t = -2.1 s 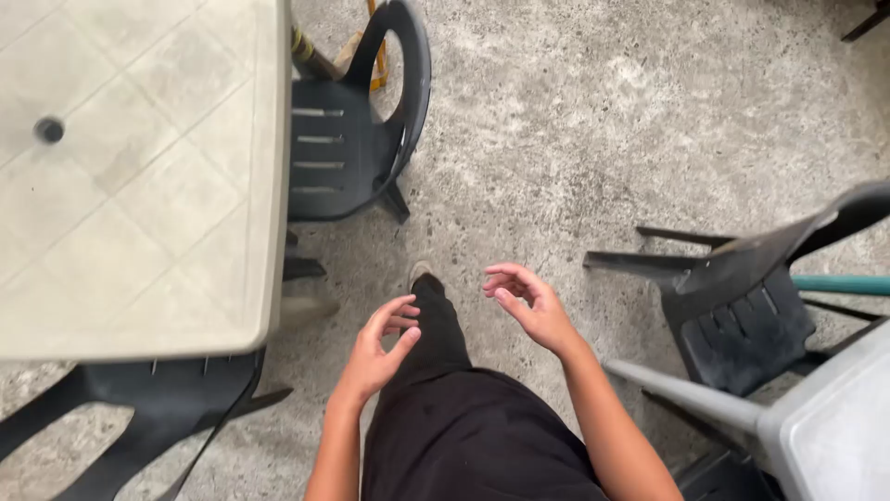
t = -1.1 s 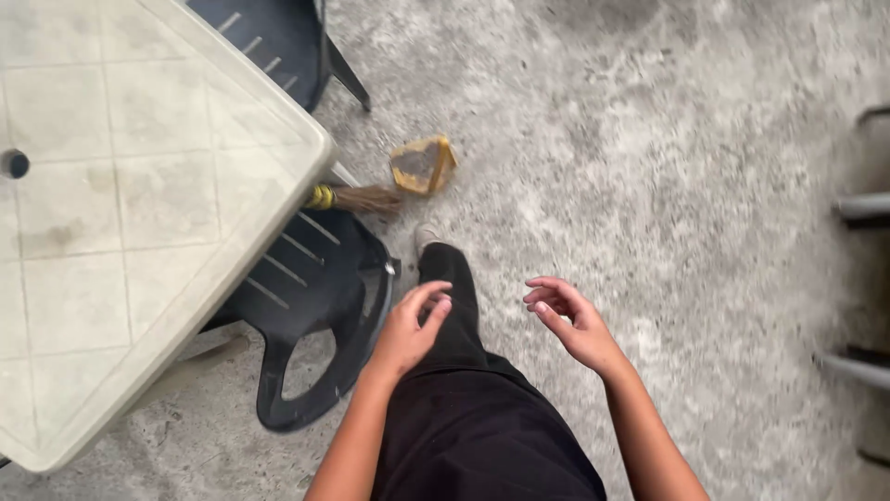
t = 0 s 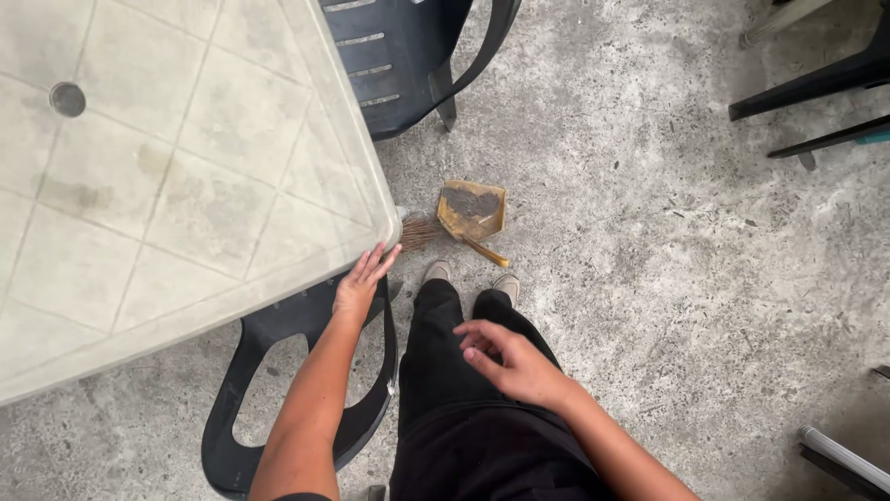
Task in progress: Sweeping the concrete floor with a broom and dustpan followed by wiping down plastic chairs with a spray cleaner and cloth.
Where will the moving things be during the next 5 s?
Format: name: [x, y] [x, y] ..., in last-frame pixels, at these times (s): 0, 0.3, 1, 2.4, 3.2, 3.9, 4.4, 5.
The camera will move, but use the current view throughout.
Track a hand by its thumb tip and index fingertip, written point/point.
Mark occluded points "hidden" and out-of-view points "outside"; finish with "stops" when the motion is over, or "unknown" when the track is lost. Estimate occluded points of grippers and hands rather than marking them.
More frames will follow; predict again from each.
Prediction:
stick broom with yellow binding: [414, 234] [414, 234] [414, 234] [535, 315] [566, 194] [460, 491] outside outside
yellow long-handled dustpan: [471, 217] [471, 217] [471, 217] [470, 207] [471, 296] outside outside outside
left hand: [364, 280]/[372, 254] [385, 272]/[405, 249] [360, 254]/[375, 236] [515, 268]/[512, 245] [558, 444]/[547, 442] outside outside outside
right hand: [466, 355]/[457, 332] [461, 356]/[454, 331] [466, 335]/[460, 311] [557, 310]/[545, 334] [576, 219]/[573, 236] outside outside outside

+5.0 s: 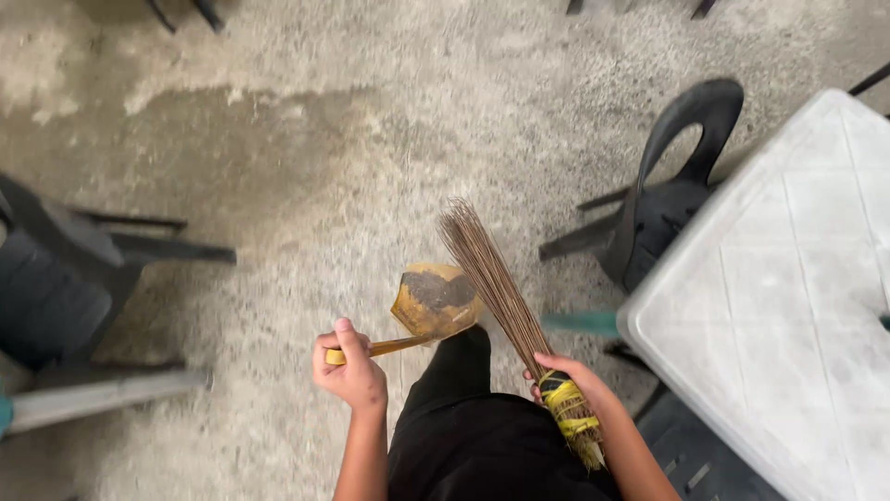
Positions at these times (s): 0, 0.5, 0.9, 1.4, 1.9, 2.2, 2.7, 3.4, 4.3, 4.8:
stick broom with yellow binding: [516, 320] [532, 144] [460, 33] outside outside outside outside outside outside outside
yellow long-handled dustpan: [434, 306] outside outside outside outside outside outside outside outside outside
left hand: [341, 324]/[350, 347] [396, 51]/[374, 46] outside outside outside outside outside outside outside outside
right hand: [538, 350]/[527, 354] [536, 107]/[524, 124] outside outside outside outside outside outside outside outside

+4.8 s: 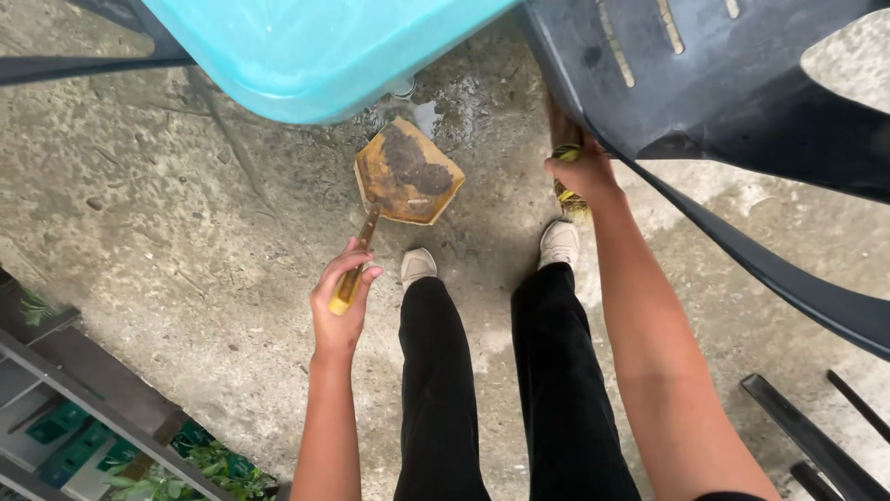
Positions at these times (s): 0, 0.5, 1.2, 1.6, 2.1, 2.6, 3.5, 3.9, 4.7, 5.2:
stick broom with yellow binding: [565, 132] [537, 234] [543, 390] [809, 474] outside hidden hidden hidden hidden hidden
yellow long-handled dustpan: [403, 178] [400, 177] [434, 244] [732, 365] outside hidden hidden hidden hidden hidden
left hand: [379, 269]/[370, 260] [374, 268]/[364, 256] [417, 336]/[427, 327] [657, 421]/[664, 429] outside unknown
right hand: [546, 165]/[583, 119] [555, 357]/[589, 296] [560, 490]/[565, 427] outside outside unknown

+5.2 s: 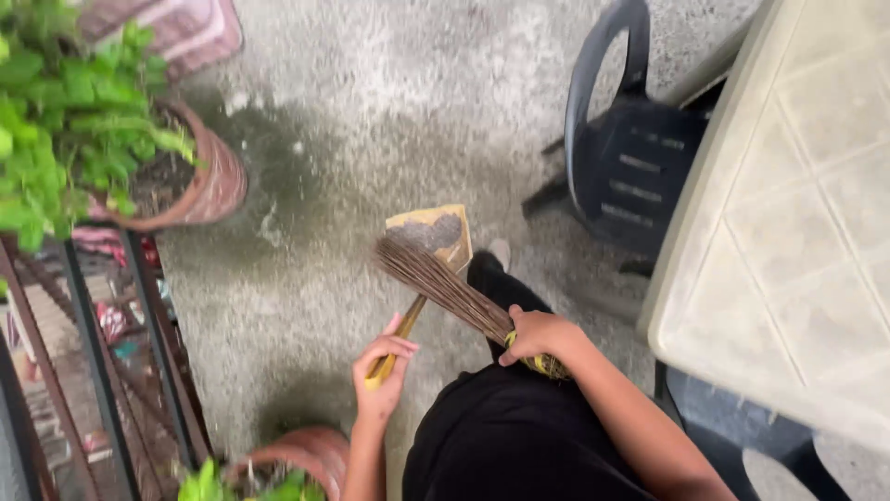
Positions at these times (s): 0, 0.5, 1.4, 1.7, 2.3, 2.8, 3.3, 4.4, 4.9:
stick broom with yellow binding: [462, 301] [441, 74] outside outside outside outside outside outside outside
yellow long-handled dustpan: [430, 245] outside outside outside outside outside outside outside outside
left hand: [407, 351]/[406, 358] [361, 77]/[356, 75] outside outside outside outside outside outside outside
right hand: [504, 366]/[513, 314] [480, 120]/[493, 101] outside outside outside outside outside outside outside

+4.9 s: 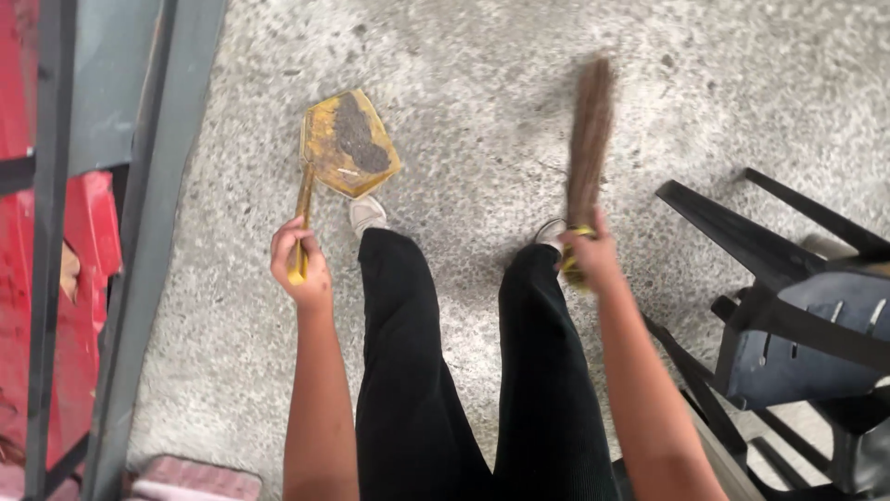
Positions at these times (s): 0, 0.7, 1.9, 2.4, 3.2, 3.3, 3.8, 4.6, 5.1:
stick broom with yellow binding: [585, 170] [524, 242] [326, 65] [229, 216] [186, 277] [205, 255] [268, 268] [207, 303] [201, 349]
yellow long-handled dustpan: [346, 146] [282, 143] [163, 217] [150, 209] [127, 216] [122, 226] [182, 296] [130, 376] [123, 393]
left hand: [309, 234]/[311, 233] [259, 206]/[265, 211] [138, 321]/[126, 325] [120, 313]/[113, 318] [95, 312]/[90, 318] [93, 332]/[89, 338] [157, 373]/[157, 381] [124, 438]/[118, 445] [112, 465]/[111, 474]
right hand: [560, 241]/[599, 205] [487, 307]/[531, 283] [312, 92]/[326, 49] [272, 287]/[284, 229] [232, 344]/[242, 287] [245, 331]/[258, 270] [313, 346]/[310, 289] [237, 356]/[237, 305] [236, 413]/[239, 356]

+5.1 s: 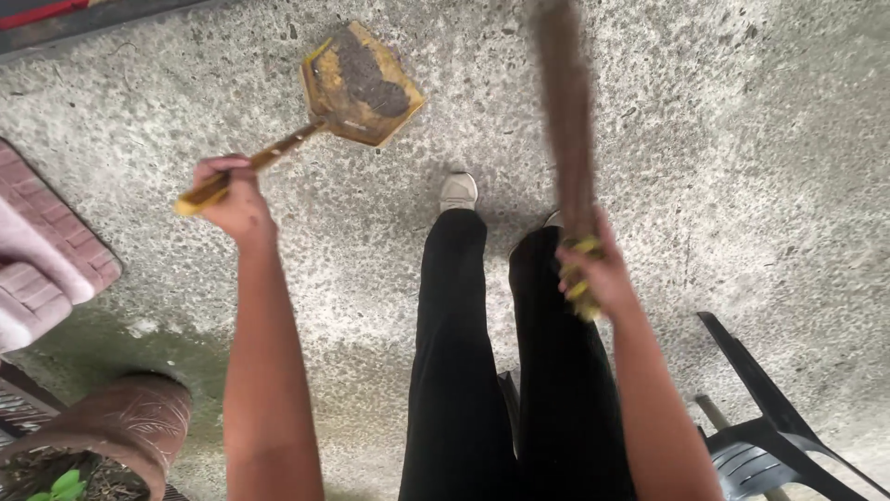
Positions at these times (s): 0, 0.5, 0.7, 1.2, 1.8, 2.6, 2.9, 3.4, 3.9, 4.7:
stick broom with yellow binding: [573, 160] [394, 137] [384, 163] [462, 100] [462, 172] [334, 166] [219, 208] [321, 148] [220, 253] [119, 271]
yellow long-handled dustpan: [359, 89] [299, 71] [304, 67] [296, 61] [209, 99] [166, 121] [149, 123] [143, 181] [153, 190] [31, 282]
left hand: [239, 154]/[238, 166] [208, 111]/[212, 113] [216, 115]/[225, 117] [220, 87]/[225, 95] [106, 164]/[109, 171] [102, 199]/[109, 203] [104, 194]/[110, 201] [65, 292]/[65, 293] [78, 284]/[78, 287] [41, 360]/[32, 361]
right hand: [561, 256]/[599, 205] [408, 242]/[429, 177] [416, 275]/[433, 209] [431, 182]/[476, 137] [435, 265]/[482, 220] [310, 257]/[364, 213] [230, 307]/[265, 246] [289, 236]/[347, 197] [268, 333]/[278, 271] [189, 374]/[188, 311]

